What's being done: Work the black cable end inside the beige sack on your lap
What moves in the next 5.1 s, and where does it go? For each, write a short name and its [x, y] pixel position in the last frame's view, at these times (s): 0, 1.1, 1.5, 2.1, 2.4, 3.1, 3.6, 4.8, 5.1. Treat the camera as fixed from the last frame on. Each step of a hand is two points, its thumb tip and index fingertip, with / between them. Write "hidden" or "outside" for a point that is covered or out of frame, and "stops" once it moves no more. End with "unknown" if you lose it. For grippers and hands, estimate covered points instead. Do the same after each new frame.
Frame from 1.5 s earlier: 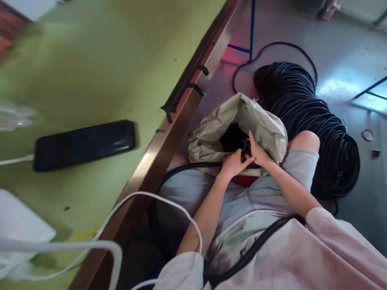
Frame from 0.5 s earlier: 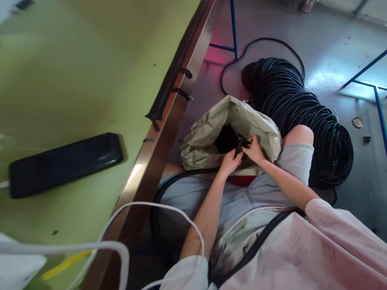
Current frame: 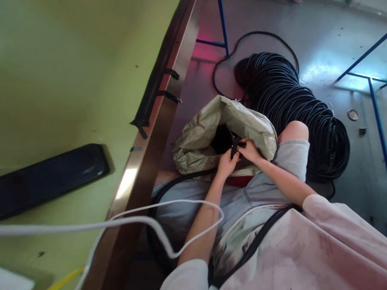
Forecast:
long black cable: [198, 173] [187, 168] stops
left hand: [238, 153]/[239, 152] [219, 149]/[218, 143] [218, 151]/[221, 145] [222, 151]/[221, 148] [221, 152]/[222, 149] [221, 151]/[219, 148] stops

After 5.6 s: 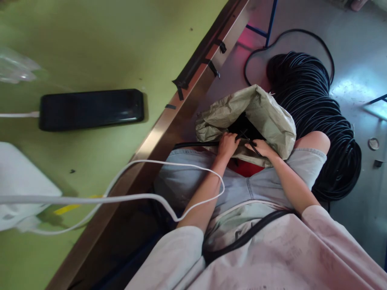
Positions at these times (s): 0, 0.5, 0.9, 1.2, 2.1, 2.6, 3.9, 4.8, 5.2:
left hand: [238, 139]/[238, 137] [236, 138]/[237, 134] [236, 138]/[238, 134] [236, 139]/[238, 135] [237, 138]/[236, 136] [236, 137]/[237, 131] [235, 137]/[237, 131] [234, 138]/[238, 132] [234, 134]/[237, 129]
right hand: [244, 145]/[250, 150] [247, 145]/[253, 150] [245, 145]/[254, 149] [244, 143]/[253, 148] [243, 147]/[250, 150] [246, 140]/[253, 147] [248, 139]/[256, 144] stops

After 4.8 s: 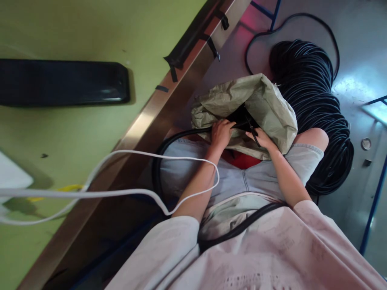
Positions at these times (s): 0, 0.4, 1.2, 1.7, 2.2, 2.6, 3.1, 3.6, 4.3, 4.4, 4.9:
right hand: [246, 132]/[252, 137] [248, 132]/[254, 137] [247, 131]/[254, 137] [242, 137]/[249, 140] [242, 139]/[249, 141] [243, 135]/[249, 138] [244, 135]/[251, 140] [244, 137]/[253, 142] [250, 136]/[253, 140] [250, 137]/[253, 140] [246, 138]/[253, 142]

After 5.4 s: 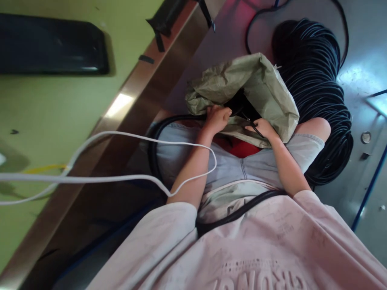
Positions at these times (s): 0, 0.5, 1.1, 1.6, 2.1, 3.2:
left hand: [228, 114]/[232, 117] [226, 111]/[228, 119] [226, 112]/[228, 118] [225, 111]/[228, 116] [222, 108]/[227, 114] [228, 110]/[230, 117]
right hand: [244, 127]/[253, 132] [243, 129]/[250, 130] [240, 129]/[249, 133] [241, 127]/[251, 133] [245, 119]/[249, 133] [241, 126]/[249, 131]

